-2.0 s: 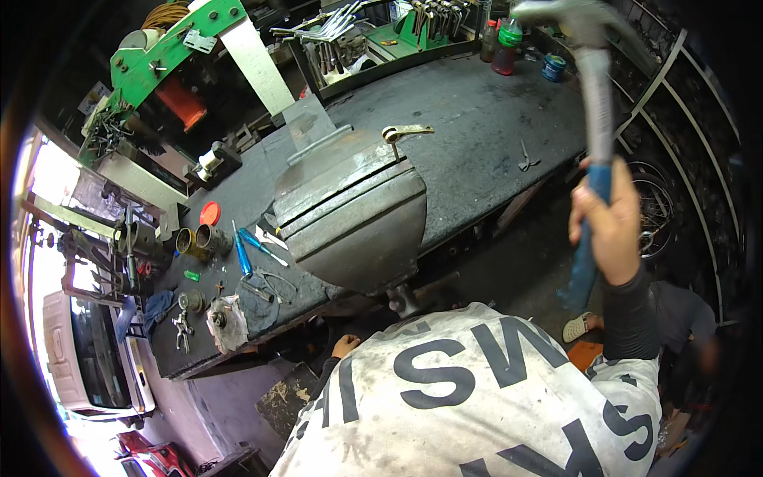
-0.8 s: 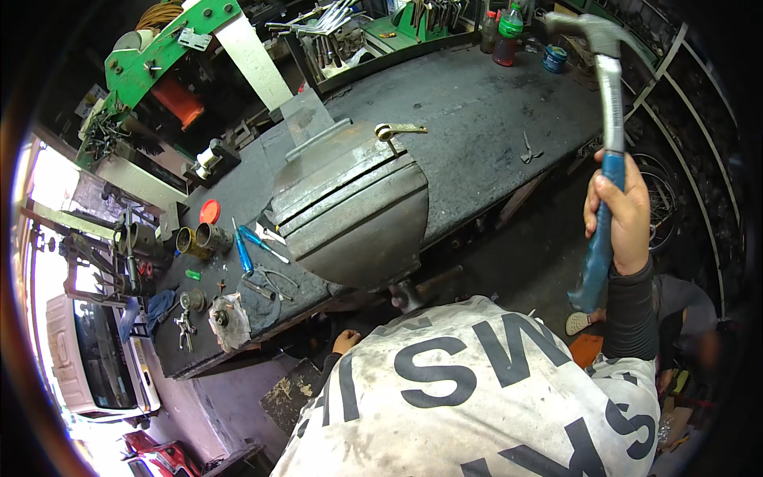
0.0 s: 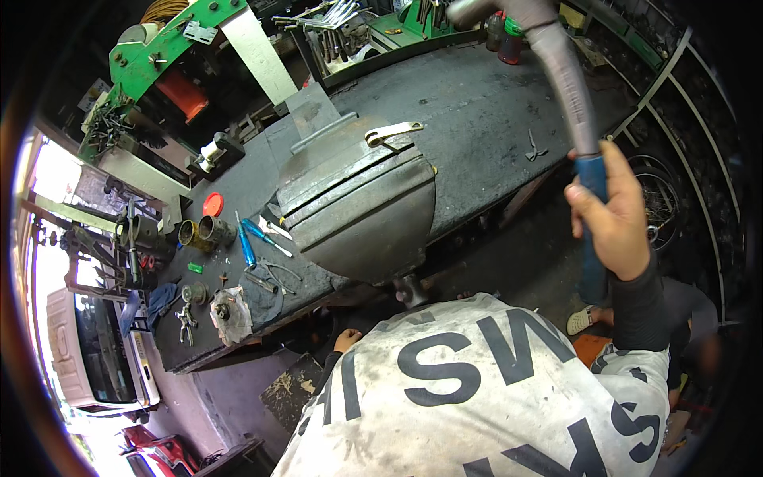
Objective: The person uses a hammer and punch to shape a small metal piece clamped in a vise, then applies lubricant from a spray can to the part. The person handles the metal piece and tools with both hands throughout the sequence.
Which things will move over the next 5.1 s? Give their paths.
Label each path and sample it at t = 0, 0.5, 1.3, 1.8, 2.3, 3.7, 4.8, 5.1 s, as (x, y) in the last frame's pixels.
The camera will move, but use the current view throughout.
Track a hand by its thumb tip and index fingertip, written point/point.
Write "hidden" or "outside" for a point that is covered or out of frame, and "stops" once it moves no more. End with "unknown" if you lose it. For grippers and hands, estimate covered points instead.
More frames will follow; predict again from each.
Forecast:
claw hammer with blue grip: (587, 145) (599, 143) (612, 122) (624, 120) (556, 163) (556, 159) (511, 214) (503, 209)
left hand: (359, 334)/(356, 334) (361, 334)/(358, 334) (363, 331)/(361, 332) (363, 333)/(360, 334) (362, 333)/(359, 335) (365, 332)/(361, 333) (281, 319)/(279, 316) (287, 306)/(282, 292)
right hand: (572, 186)/(575, 147) (578, 189)/(588, 142) (592, 156)/(593, 113) (587, 155)/(595, 113) (549, 204)/(555, 169) (549, 202)/(555, 164) (505, 239)/(507, 224) (500, 228)/(501, 220)

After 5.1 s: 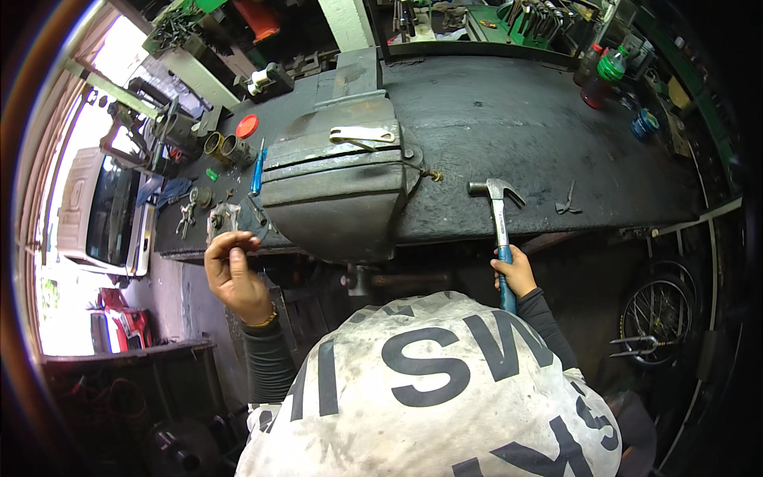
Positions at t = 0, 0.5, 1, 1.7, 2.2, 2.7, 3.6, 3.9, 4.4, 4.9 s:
claw hammer with blue grip: (503, 244) (528, 194) stops
metal linkage rod with lever arm: (376, 148) (376, 148) (397, 155) (397, 155) (407, 163) (404, 162) (404, 162) (375, 147) stops
left hand: (234, 247)/(234, 235) (351, 235)/(347, 216) (378, 151)/(374, 133) (384, 150)/(371, 138) (394, 153)/(379, 140) (411, 122)/(385, 141) (407, 120)/(383, 138) (361, 106)/(362, 88) (313, 339)/(308, 334) (318, 350)/(328, 354)
right hand: (492, 262)/(498, 255) (528, 203)/(530, 187) (409, 186)/(405, 164) (411, 173)/(410, 171) (414, 168)/(411, 175) (408, 155)/(399, 160) (409, 159)/(399, 164) (435, 152)/(424, 151) (430, 237)/(423, 238) (420, 289)/(421, 276)

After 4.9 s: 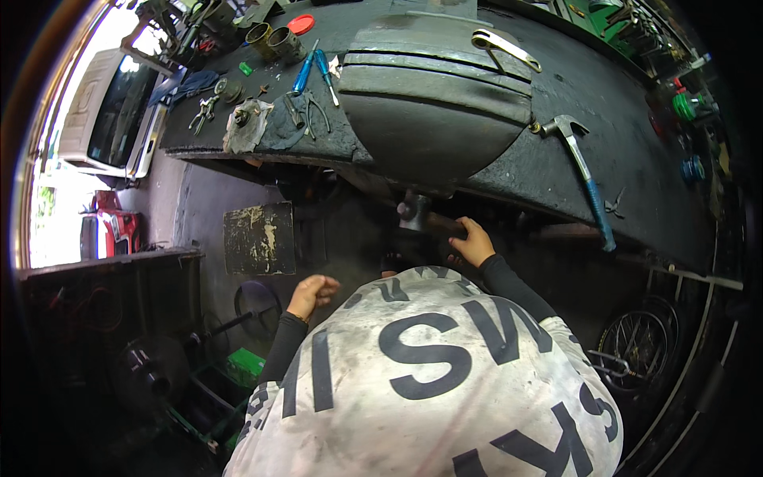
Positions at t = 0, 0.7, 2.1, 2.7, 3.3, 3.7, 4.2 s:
metal linkage rod with lever arm: (503, 69) (503, 69) (503, 69) (503, 69) (518, 94) (516, 102) (518, 103)
steel vise handle bar: (444, 223) (441, 227) (449, 227) (516, 226) (497, 223) (506, 230) (507, 232)
left hand: (325, 279)/(335, 285) (291, 282)/(291, 278) (292, 272)/(295, 266) (324, 106)/(332, 89) (525, 79)/(498, 52) (517, 80)/(492, 56) (515, 80)/(488, 58)
right hand: (452, 238)/(455, 226) (463, 228)/(467, 228) (466, 233)/(469, 230) (568, 233)/(570, 246) (549, 240)/(549, 242) (555, 273)/(559, 264) (618, 271)/(597, 268)

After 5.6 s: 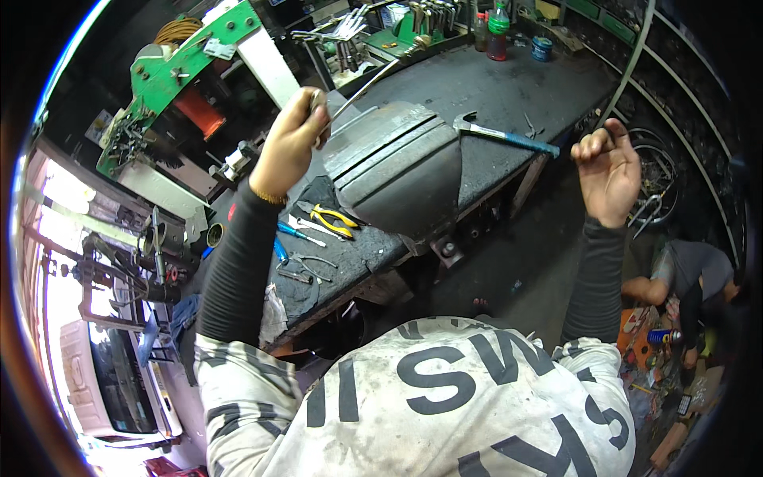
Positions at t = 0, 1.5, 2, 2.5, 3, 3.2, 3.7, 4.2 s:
metal linkage rod with lever arm: (361, 91) (360, 136) (346, 172) (348, 169) (356, 166) (351, 167) (345, 171) (342, 172)
steel vise handle bar: (451, 253) (451, 253) (451, 253) (451, 253) (451, 253) (451, 253) (437, 267) (500, 204)
left hand: (329, 106)/(328, 114) (301, 145)/(316, 128) (296, 131)/(321, 110) (320, 198)/(310, 185) (348, 250)/(330, 243) (414, 286)/(412, 286) (400, 295)/(407, 289) (556, 169)/(549, 139)
right hand: (621, 141)/(601, 124) (420, 116)/(401, 117) (376, 207)/(367, 207) (367, 146)/(373, 143) (366, 135)/(373, 131) (363, 136)/(367, 131) (355, 138)/(359, 130) (353, 139)/(356, 128)

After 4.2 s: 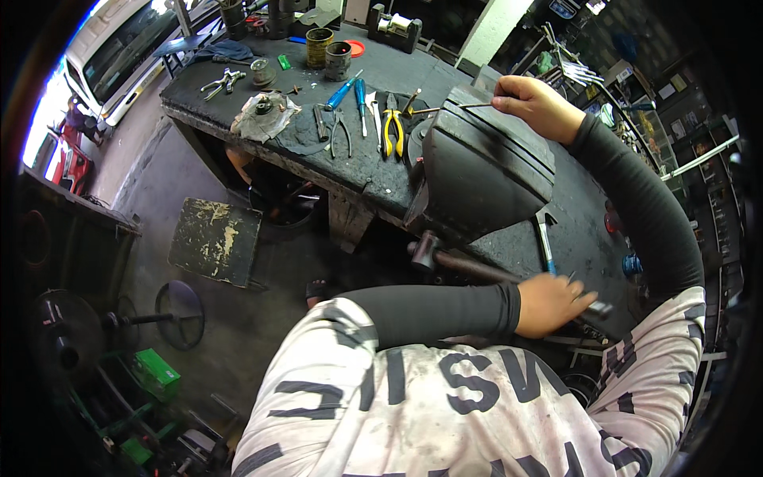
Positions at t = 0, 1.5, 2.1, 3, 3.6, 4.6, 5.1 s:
metal linkage rod with lever arm: (453, 107) (448, 106) (491, 104) (486, 106) (474, 98) (455, 59) (456, 99)
steel vise handle bar: (501, 277) (444, 277) (403, 264) (436, 293) (380, 283) (390, 257) (429, 252)
left hand: (557, 314)/(580, 293) (451, 297)/(455, 281) (380, 328)/(380, 317) (403, 102)/(395, 108) (399, 90)/(389, 93) (370, 56)/(378, 56) (390, 97)/(389, 99)
right hand: (492, 102)/(500, 103) (490, 98)/(498, 97) (544, 112)/(544, 90) (463, 294)/(462, 304) (398, 279)/(398, 272) (397, 266)/(391, 262) (548, 266)/(560, 262)

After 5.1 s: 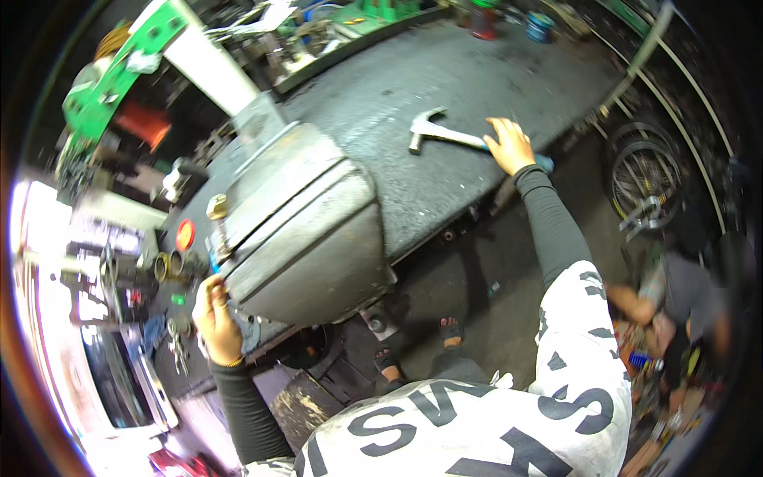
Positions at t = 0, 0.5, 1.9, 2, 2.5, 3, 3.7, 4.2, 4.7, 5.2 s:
claw hammer with blue grip: (483, 143) (483, 142) (272, 377) (271, 384) (272, 385) (273, 379) (276, 386) (272, 385) (260, 389) (271, 392)
metal linkage rod with lever arm: (223, 242) (243, 245) stops
left hand: (216, 285)/(220, 280) (225, 315)/(206, 294) (226, 360)/(228, 353) (227, 360)/(229, 353) (228, 351)/(232, 345) stops
right hand: (486, 143)/(488, 126) (479, 154)/(484, 146) (233, 258)/(259, 266) (231, 261)/(258, 270) (235, 246)/(265, 260) (239, 248)/(266, 262) (238, 238)/(271, 253) (243, 273)/(268, 282) (227, 269)/(254, 282) (228, 249)/(263, 266)

